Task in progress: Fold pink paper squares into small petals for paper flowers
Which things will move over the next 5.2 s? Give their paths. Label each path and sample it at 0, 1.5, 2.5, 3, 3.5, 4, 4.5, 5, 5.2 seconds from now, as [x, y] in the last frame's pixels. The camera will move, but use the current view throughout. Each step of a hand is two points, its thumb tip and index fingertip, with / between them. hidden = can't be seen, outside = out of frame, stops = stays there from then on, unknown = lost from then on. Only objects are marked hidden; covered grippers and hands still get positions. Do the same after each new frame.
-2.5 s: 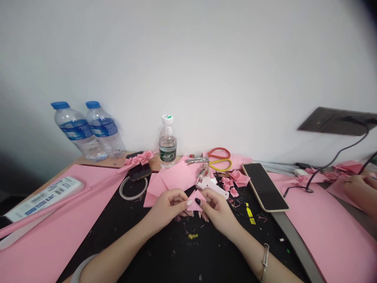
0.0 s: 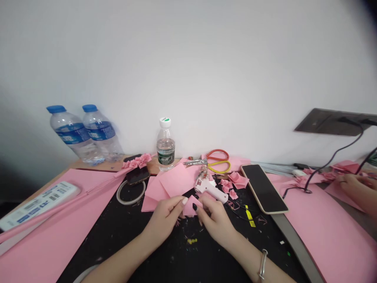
small folded pink paper: [191, 207] [189, 200] [191, 205] [185, 205] [184, 205] [189, 211] [189, 214] stops
left hand: [187, 199]/[188, 210] [188, 201]/[191, 204] [192, 205]/[192, 199] [186, 198]/[192, 198] [187, 199]/[191, 198] [194, 210]/[194, 210] stops
right hand: [196, 205]/[198, 214] [203, 204]/[196, 192] [202, 201]/[196, 199] [198, 211]/[188, 200] [198, 213]/[186, 199] [197, 203]/[201, 213] [196, 205]/[200, 218] stops

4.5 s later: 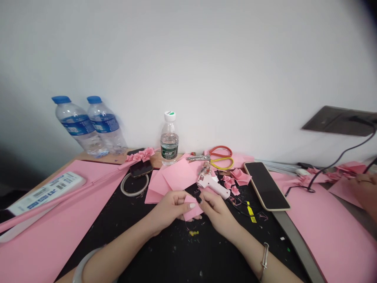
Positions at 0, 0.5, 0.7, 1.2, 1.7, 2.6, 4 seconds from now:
small folded pink paper: [192, 208] [192, 209] [192, 208] [194, 210] [196, 197] [195, 201] [193, 203]
left hand: [197, 204]/[199, 205] [197, 205]/[199, 207] [198, 204]/[199, 206] [197, 205]/[195, 197] [190, 195]/[193, 191] [191, 202]/[194, 189] [185, 198]/[195, 192]

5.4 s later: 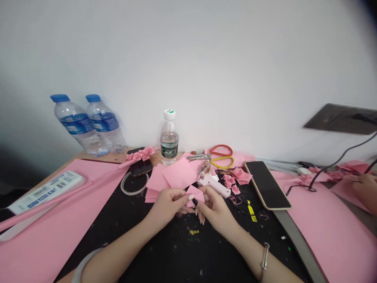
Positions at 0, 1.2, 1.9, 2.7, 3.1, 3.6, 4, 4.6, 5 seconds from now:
small folded pink paper: [195, 196] [196, 194] [194, 199] [193, 201] [194, 197] [191, 197] [192, 200] [192, 202] [193, 204]
left hand: [194, 196]/[191, 204] [195, 199]/[192, 203] [192, 198]/[185, 209] [197, 200]/[199, 202] [195, 197]/[198, 200] [194, 195]/[198, 198] [194, 195]/[199, 199] [196, 197]/[200, 198] [198, 201]/[200, 203]
right hand: [195, 199]/[197, 200] [195, 198]/[199, 202] [192, 202]/[195, 207] [199, 195]/[203, 207] [194, 205]/[195, 185] [200, 201]/[195, 198] [199, 199]/[200, 204] [199, 196]/[201, 200] [200, 195]/[203, 201]

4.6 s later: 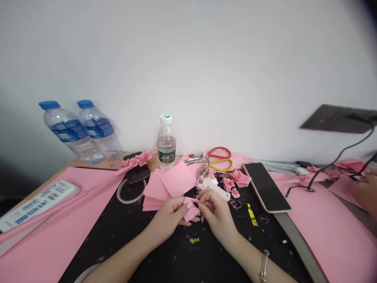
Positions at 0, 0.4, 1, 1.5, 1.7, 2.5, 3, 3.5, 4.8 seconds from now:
small folded pink paper: [191, 209] [192, 211] [191, 213] [192, 214] [191, 213] [195, 211] [195, 211] [192, 201] [192, 201]
left hand: [195, 203]/[199, 204] [197, 208]/[199, 210] [198, 214]/[198, 215] [197, 213]/[197, 217] [196, 210]/[197, 213] [197, 210]/[198, 214] [197, 210]/[196, 220] [194, 202]/[196, 206] [195, 204]/[193, 208]
right hand: [199, 202]/[200, 207] [200, 202]/[203, 207] [199, 204]/[202, 210] [197, 205]/[202, 210] [202, 201]/[202, 204] [203, 199]/[207, 211] [204, 198]/[207, 209] [199, 204]/[202, 208] [201, 202]/[206, 211]

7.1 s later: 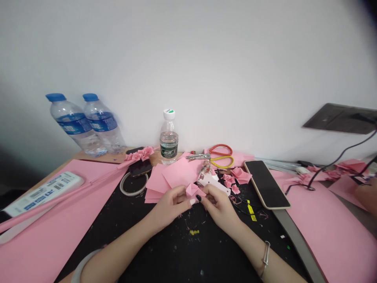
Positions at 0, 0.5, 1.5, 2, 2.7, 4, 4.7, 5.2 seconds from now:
small folded pink paper: [194, 193] [194, 197] [191, 203] [191, 206] [195, 206] [197, 219] stops
left hand: [197, 200]/[199, 193] [192, 197]/[186, 202] [193, 206]/[195, 212] [196, 213]/[196, 219] [199, 205]/[200, 217] [201, 221]/[201, 232] [200, 223]/[200, 236] [200, 219]/[201, 230]
right hand: [201, 196]/[201, 200] [201, 194]/[200, 191] [198, 202]/[194, 198] [195, 206]/[192, 206] [207, 199]/[194, 203] [195, 209]/[206, 218] [195, 211]/[204, 220] [196, 207]/[207, 217]

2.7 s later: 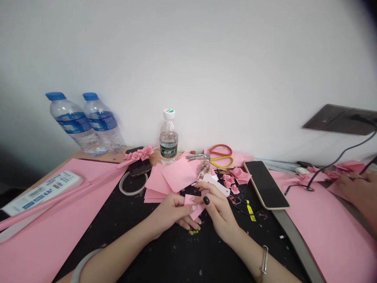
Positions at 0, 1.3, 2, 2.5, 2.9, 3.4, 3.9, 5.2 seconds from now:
small folded pink paper: [194, 206] [196, 218] [196, 220] [195, 217] [189, 203] [198, 201] [193, 195] [191, 196]
left hand: [198, 205]/[199, 216] [200, 221]/[200, 231] [199, 223]/[199, 235] [199, 219]/[200, 229] [189, 205]/[184, 214] [196, 222]/[198, 218] [192, 191]/[195, 197] [194, 194]/[196, 196]
right hand: [206, 198]/[193, 203] [194, 208]/[205, 218] [194, 210]/[203, 220] [195, 206]/[206, 217] [204, 195]/[206, 202] [199, 204]/[204, 213] [200, 197]/[199, 194] [199, 204]/[196, 210]

